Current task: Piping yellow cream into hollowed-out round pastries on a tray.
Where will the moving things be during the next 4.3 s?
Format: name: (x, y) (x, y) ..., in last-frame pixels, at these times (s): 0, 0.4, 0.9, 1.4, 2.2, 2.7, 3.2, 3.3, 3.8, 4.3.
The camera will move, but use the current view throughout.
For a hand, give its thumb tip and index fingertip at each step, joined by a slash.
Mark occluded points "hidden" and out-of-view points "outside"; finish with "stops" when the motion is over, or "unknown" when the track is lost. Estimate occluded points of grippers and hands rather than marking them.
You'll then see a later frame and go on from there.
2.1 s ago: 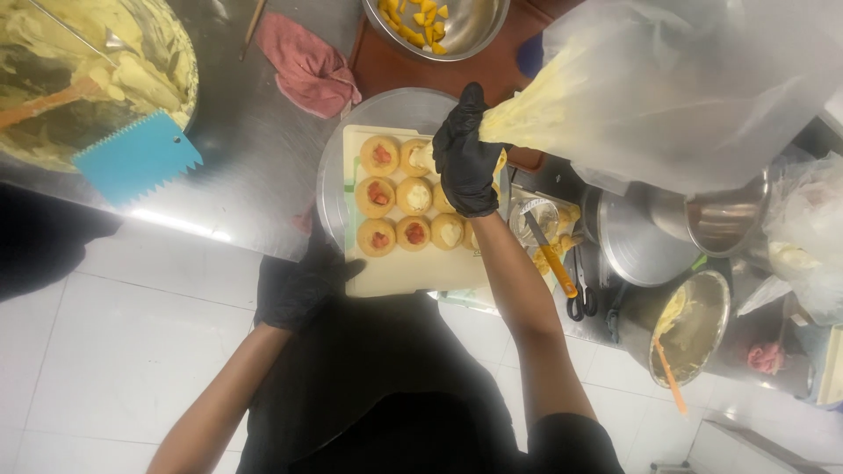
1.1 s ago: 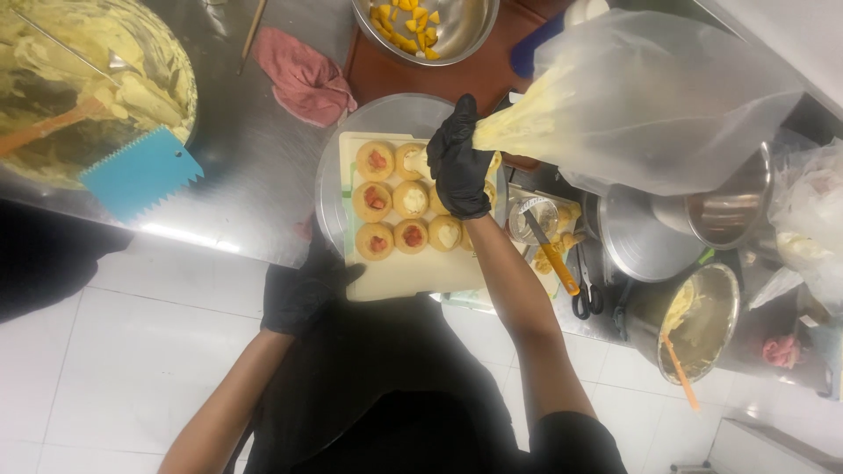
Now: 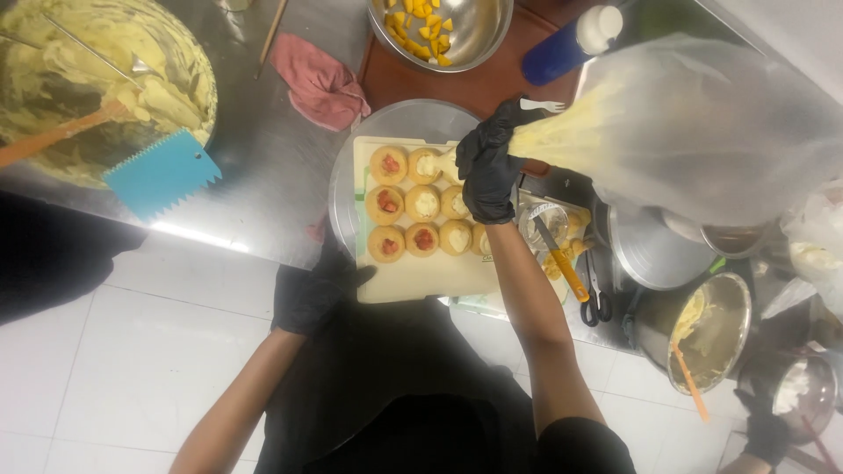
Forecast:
clear piping bag of yellow cream: (619, 132) (551, 85) (520, 71) (537, 66) (526, 83) (482, 63) (527, 57) (523, 55) (522, 39) (496, 110)
cream cutting board with round pastries: (429, 219) (430, 217) (432, 217) (433, 216) (428, 221) (430, 221) (430, 221) (433, 221) (448, 233) (448, 233)
left hand: (372, 271)/(327, 203) (375, 271)/(331, 203) (378, 269)/(336, 210) (378, 270)/(335, 206) (379, 272)/(331, 205) (376, 272)/(336, 212) (378, 272)/(340, 214) (377, 273)/(341, 215) (340, 239)/(304, 169) (515, 81)/(529, 50)
right hand: (505, 110)/(484, 131) (432, 104)/(421, 120) (414, 99)/(408, 115) (428, 93)/(423, 104) (418, 125)/(409, 121) (401, 113)/(390, 102) (438, 109)/(428, 94) (438, 107)/(429, 88) (497, 59)/(439, 85) (531, 99)/(475, 95)

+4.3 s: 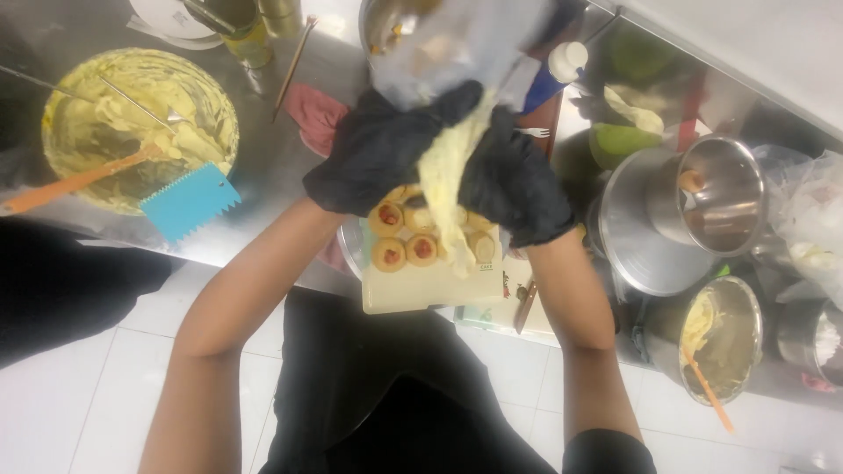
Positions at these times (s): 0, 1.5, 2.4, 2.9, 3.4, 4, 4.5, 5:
clear piping bag of yellow cream: (454, 118) (462, 107) (487, 126) (481, 133) (491, 123) (469, 126) (482, 123) (477, 128)
right hand: (485, 111)/(441, 112) (429, 133)/(441, 171) (433, 172)/(426, 207) (431, 175)/(424, 211) (444, 166)/(434, 201) (433, 173)/(414, 184) (433, 163)/(425, 195) (432, 169)/(425, 205)

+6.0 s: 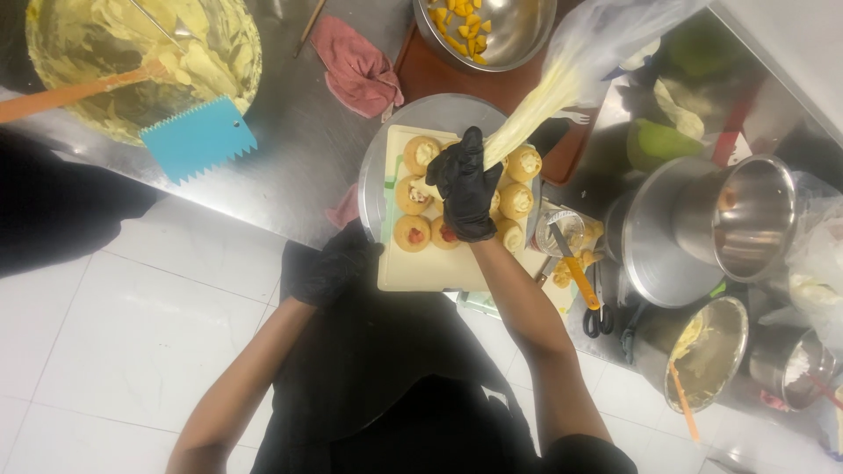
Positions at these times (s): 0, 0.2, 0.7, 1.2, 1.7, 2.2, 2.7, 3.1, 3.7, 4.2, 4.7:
clear piping bag of yellow cream: (551, 92) (542, 92) (538, 94) (555, 95) (526, 86) (572, 89) (578, 101) (557, 117) (535, 152) (516, 156) (553, 158)
right hand: (472, 136)/(453, 170) (469, 135)/(453, 170) (473, 139)/(457, 174) (482, 139)/(468, 178) (465, 142)/(454, 153) (490, 131)/(475, 166) (489, 143)/(471, 178) (484, 158)/(469, 193) (453, 207)/(439, 231) (429, 215)/(424, 238) (467, 212)/(454, 236)

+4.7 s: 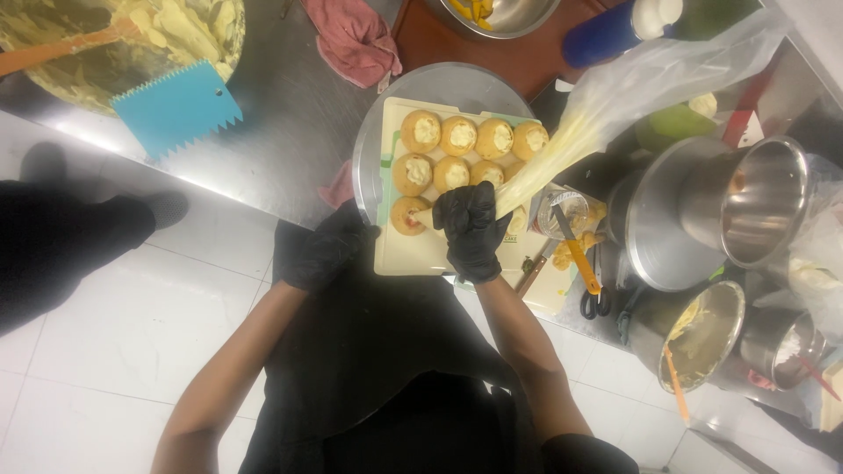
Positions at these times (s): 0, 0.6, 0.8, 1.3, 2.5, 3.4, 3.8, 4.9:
clear piping bag of yellow cream: (577, 134) (561, 131) (538, 128) (548, 122) (547, 114) (567, 134) (581, 148) (550, 131)
right hand: (478, 190)/(463, 216) (472, 189)/(458, 214) (454, 187)/(445, 213) (463, 186)/(451, 211) (455, 174)/(453, 196) (452, 194)/(450, 217) (458, 207)/(450, 227) (459, 188)/(451, 206)

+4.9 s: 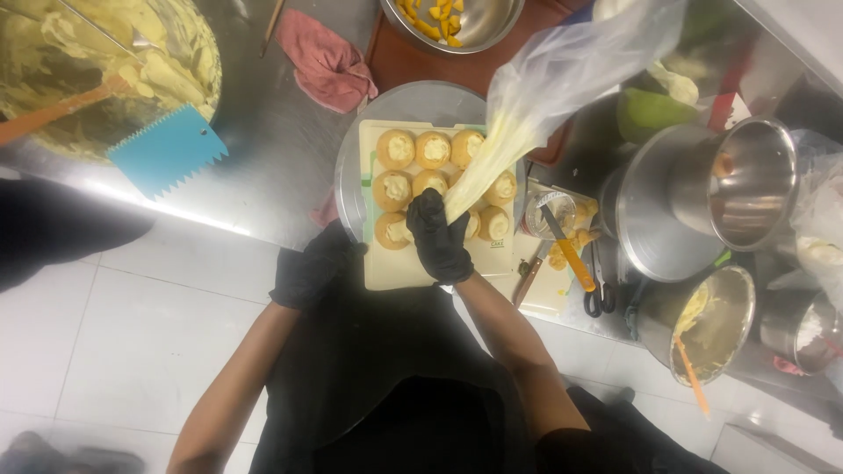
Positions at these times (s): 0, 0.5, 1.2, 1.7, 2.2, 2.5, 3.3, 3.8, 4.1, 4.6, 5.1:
clear piping bag of yellow cream: (514, 132) (543, 139) (509, 141) (698, 213) (620, 226) (554, 144) (504, 106) (509, 113) (508, 106) (497, 99) (509, 99)
cream cutting board with round pastries: (439, 204) (437, 204) (440, 201) (450, 205) (456, 192) (451, 181) (438, 174) stops
round metal turntable: (429, 172) (429, 172) (429, 172) (429, 172) (429, 172) (432, 159) (441, 153) stops
left hand: (361, 250)/(356, 231) (358, 247)/(359, 225) (361, 242)/(363, 229) (347, 232)/(351, 204) (353, 221)/(349, 203) (348, 226)/(345, 210) (350, 239)/(355, 224) (347, 237)/(355, 226) stops
right hand: (436, 198)/(432, 216) (470, 189)/(460, 208) (431, 210)/(423, 223) (628, 225)/(600, 210) (546, 209)/(557, 189) (438, 159)/(464, 128) (457, 153)/(441, 180) (473, 163)/(455, 187) (470, 165)/(456, 185) (454, 156)/(445, 181) (474, 161)/(461, 184)

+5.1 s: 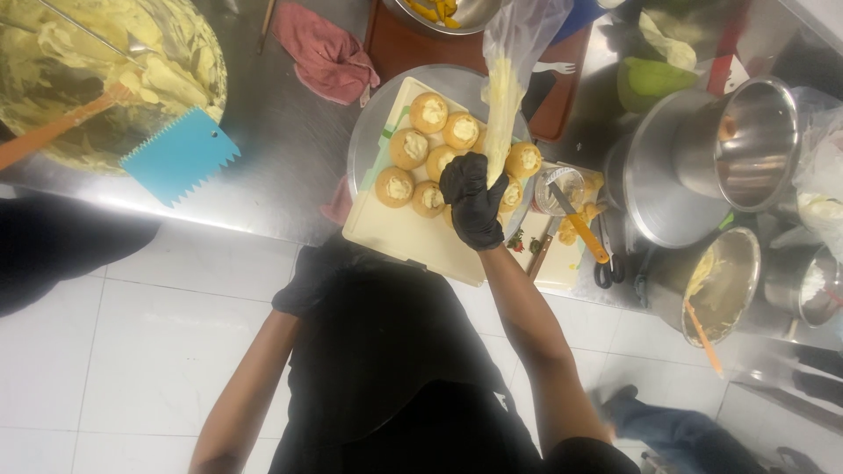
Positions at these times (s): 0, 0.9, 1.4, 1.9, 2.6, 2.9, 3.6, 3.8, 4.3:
clear piping bag of yellow cream: (503, 95) (485, 109) (468, 106) (473, 94) (459, 98) (453, 92) (474, 106) (457, 101) (541, 11)
cream cutting board with round pastries: (440, 180) (440, 181) (438, 181) (439, 182) (440, 182) (439, 183) (435, 181) (439, 163) (439, 163)
left hand: (351, 246)/(356, 237) (350, 249)/(352, 239) (352, 245)/(356, 233) (354, 251)/(353, 236) (352, 246)/(352, 237) (353, 245)/(353, 234) (351, 249)/(351, 237) (311, 253)/(327, 236) outside
right hand: (472, 160)/(460, 183) (453, 177)/(448, 200) (436, 172)/(436, 196) (464, 154)/(454, 181) (450, 160)/(447, 183) (449, 153)/(446, 174) (440, 188)/(443, 201) (427, 190)/(429, 191) (524, 155)/(478, 158)

